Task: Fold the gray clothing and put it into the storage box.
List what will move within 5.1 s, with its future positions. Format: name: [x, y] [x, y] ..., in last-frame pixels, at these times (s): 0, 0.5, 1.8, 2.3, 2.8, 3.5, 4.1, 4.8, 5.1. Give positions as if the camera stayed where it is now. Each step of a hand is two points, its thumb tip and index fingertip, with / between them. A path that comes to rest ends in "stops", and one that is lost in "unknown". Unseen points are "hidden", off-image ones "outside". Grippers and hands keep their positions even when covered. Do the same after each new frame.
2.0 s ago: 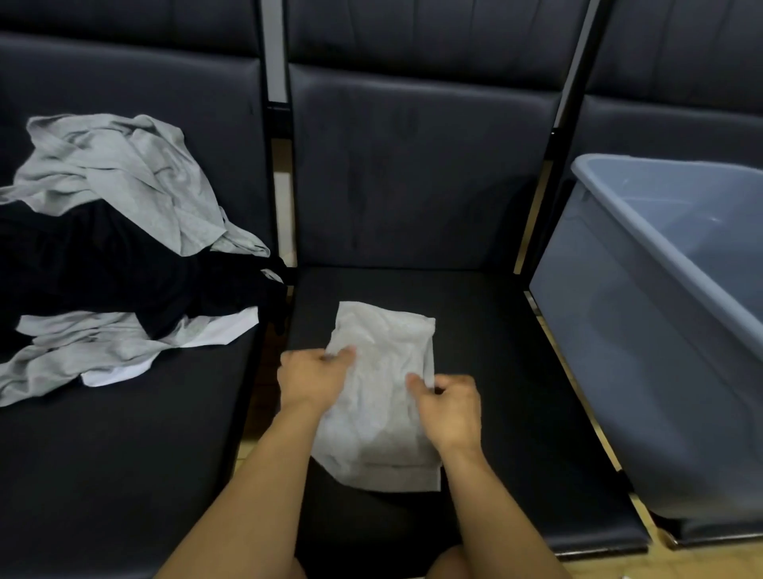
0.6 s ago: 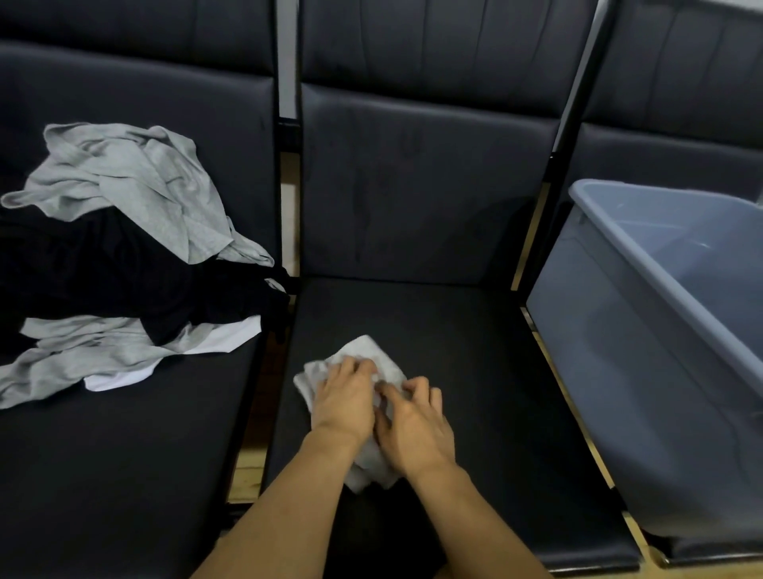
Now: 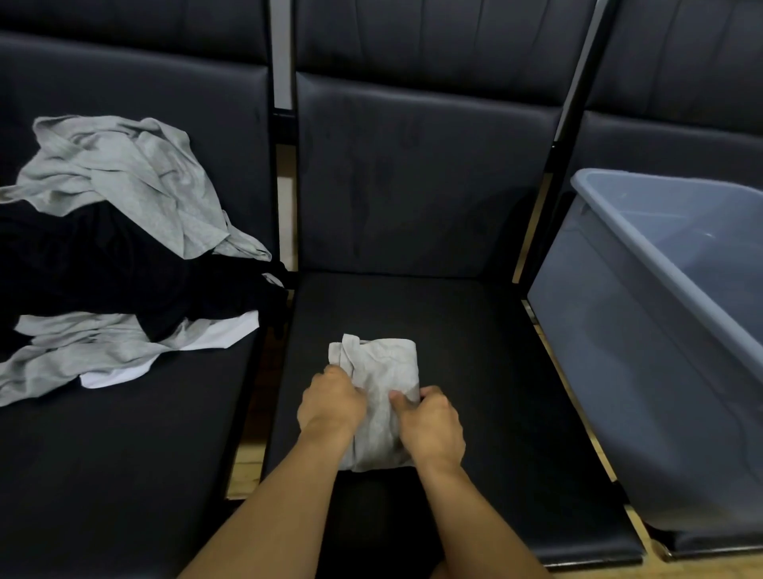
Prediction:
small gray garment: [376, 402] [453, 305] [735, 302] hidden hidden hidden hidden hidden hidden
gray tank top: [131, 179] [131, 179] [131, 179] [131, 179] [135, 179] [137, 184] [328, 363] [372, 386] [376, 372]
left hand: [356, 385]/[338, 380] [444, 289]/[440, 299] [666, 187]/[667, 196] [311, 230]/[316, 241] [190, 230]/[148, 221] [264, 247]/[270, 248] [361, 393]/[360, 397] [341, 354]/[350, 369] [307, 323]/[317, 320]
right hand: [395, 388]/[416, 396] [479, 294]/[491, 294] [738, 185]/[725, 201] [380, 256]/[369, 259] [272, 273]/[262, 282] [261, 246]/[254, 258] [499, 317]/[486, 323] [518, 354]/[545, 389] [506, 379]/[526, 385]

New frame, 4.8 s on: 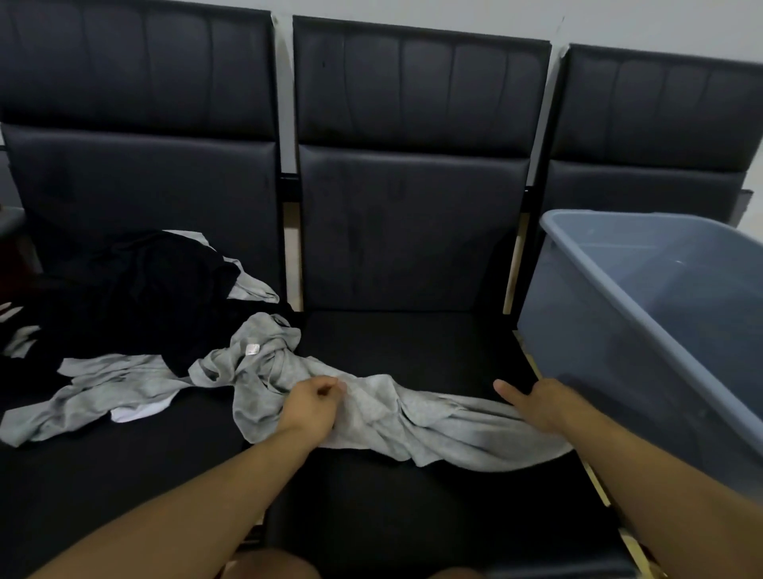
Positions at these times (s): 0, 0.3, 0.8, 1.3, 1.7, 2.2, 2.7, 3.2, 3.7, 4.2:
gray tank top: [370, 414] [372, 397] [362, 353] [350, 364] [336, 377] [328, 395] [351, 435] [342, 290] [391, 107] [397, 208]
left hand: [340, 384]/[348, 397] [308, 356]/[317, 353] [226, 330]/[222, 336] [110, 346]/[155, 335] [127, 333]/[118, 301] [134, 349]/[145, 295] [86, 425]/[109, 448] [185, 230]/[180, 182] outside outside
right hand: [499, 378]/[529, 411] [487, 401]/[505, 406] [565, 345]/[571, 347] [603, 340]/[606, 353] [510, 387]/[538, 407] [472, 411]/[506, 401] [688, 498]/[683, 505] [574, 201]/[532, 191] outside outside

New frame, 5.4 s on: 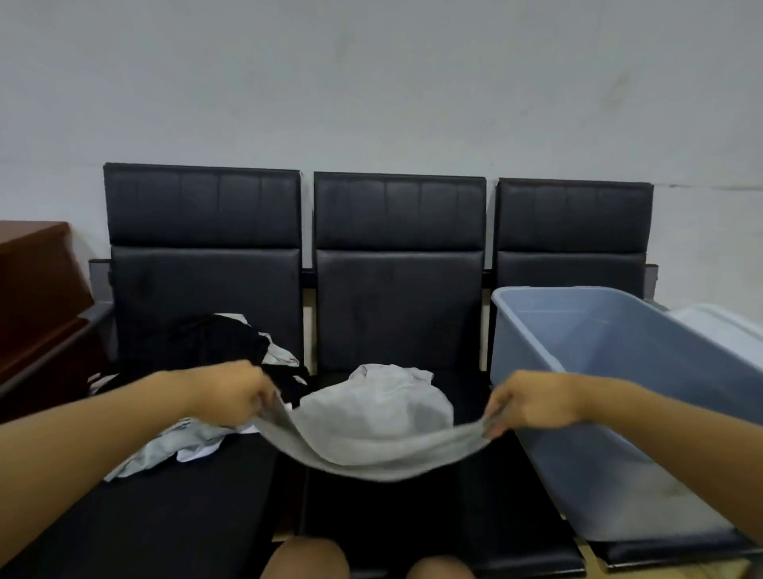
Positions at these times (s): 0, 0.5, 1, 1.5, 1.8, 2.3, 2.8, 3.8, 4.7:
gray tank top: [376, 424] [381, 466] [387, 425] [389, 441] [388, 442] [383, 436] [381, 458] [382, 467] [378, 471]
left hand: [247, 408]/[263, 421] [256, 447]/[231, 444] [299, 358]/[275, 376] [313, 374]/[306, 385] [315, 380]/[308, 381] [406, 455]/[395, 430] [343, 456]/[349, 430] [334, 445]/[324, 457] [316, 399]/[313, 416]
right hand: [491, 435]/[486, 432] [498, 462]/[499, 463] [490, 369]/[489, 377] [463, 382]/[462, 386] [449, 370]/[448, 367] [398, 399]/[394, 384] [407, 437]/[434, 434] [415, 439]/[430, 453] [418, 416]/[420, 416]

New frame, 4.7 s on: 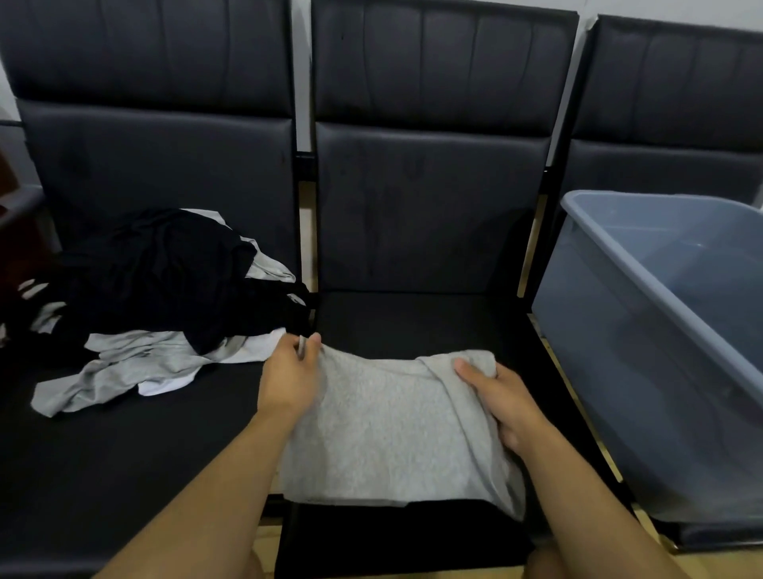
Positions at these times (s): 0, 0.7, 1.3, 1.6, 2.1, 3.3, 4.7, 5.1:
gray tank top: [397, 430] [396, 440] [402, 427] [412, 420] [413, 421] [406, 426] [416, 416] [516, 280]
left hand: [314, 332]/[311, 353] [371, 436]/[361, 424] [383, 391]/[382, 353] [371, 371]/[362, 348] [388, 398]/[366, 401] [370, 382]/[356, 361] [398, 395]/[395, 403] [519, 259]/[499, 265]
right hand: [454, 363]/[454, 361] [444, 384]/[440, 389] [477, 425]/[492, 434] [463, 455]/[479, 467] [423, 404]/[441, 412] [424, 406]/[450, 383] [441, 400]/[451, 397] [556, 263]/[565, 255]

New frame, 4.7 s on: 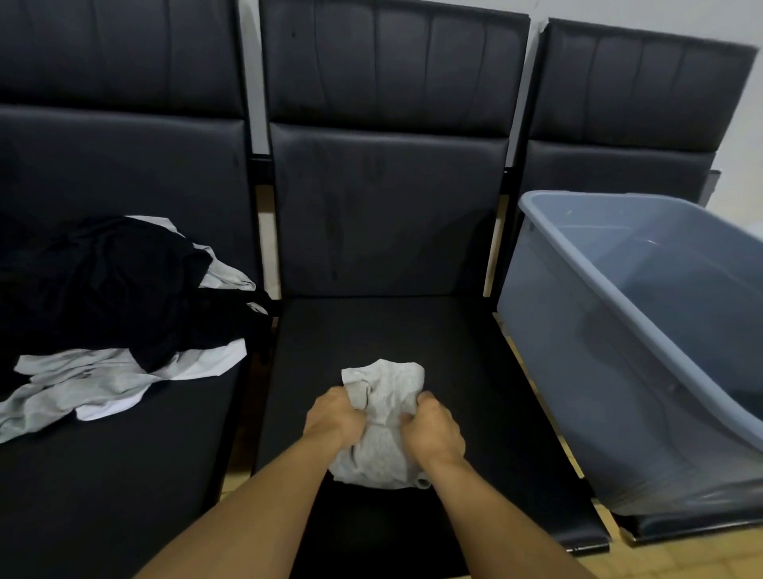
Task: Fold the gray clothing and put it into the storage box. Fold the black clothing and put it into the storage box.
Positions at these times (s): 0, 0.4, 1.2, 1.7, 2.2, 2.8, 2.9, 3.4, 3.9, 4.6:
gray tank top: [381, 425] [468, 284] [611, 296] stops
black tank top: [107, 286] [107, 286] [107, 286] [107, 286] [107, 286] [107, 286] [125, 287] [127, 267] [97, 245] [421, 266]
left hand: [360, 406]/[358, 413] [470, 263]/[451, 269] [606, 228]/[585, 200] [545, 205]/[553, 208] [243, 267]/[252, 271] [82, 297]/[37, 289] [86, 292]/[36, 277] [124, 273]/[101, 261] [166, 156]/[192, 159] outside/[247, 16]
right hand: [404, 407]/[415, 404] [507, 266]/[516, 258] [672, 243]/[667, 242] [571, 210]/[567, 212] [294, 260]/[290, 272] [157, 308]/[149, 301] [158, 306]/[153, 299] [183, 265]/[179, 258] [220, 116]/[211, 101] [444, 61]/[432, 42]

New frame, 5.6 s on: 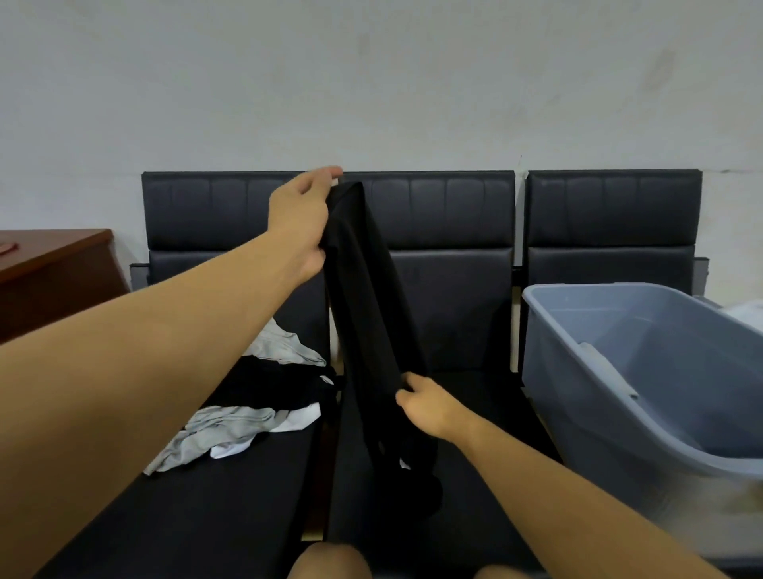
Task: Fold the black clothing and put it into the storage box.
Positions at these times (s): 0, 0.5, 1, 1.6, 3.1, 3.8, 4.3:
black tank top: [379, 346] [344, 332] [368, 389] [406, 389] [428, 399] [415, 489] [418, 485]
left hand: [330, 177]/[344, 170] [308, 141]/[313, 153] [239, 336]/[243, 301] [226, 345]/[217, 329] [291, 328]/[322, 311] [192, 479]/[242, 486] [296, 381]/[284, 406]
right hand: [398, 390]/[389, 382] [384, 393]/[408, 384] [506, 338]/[509, 333] [590, 319]/[584, 320] [574, 310]/[534, 318] [616, 507]/[585, 494] [533, 410]/[560, 423]

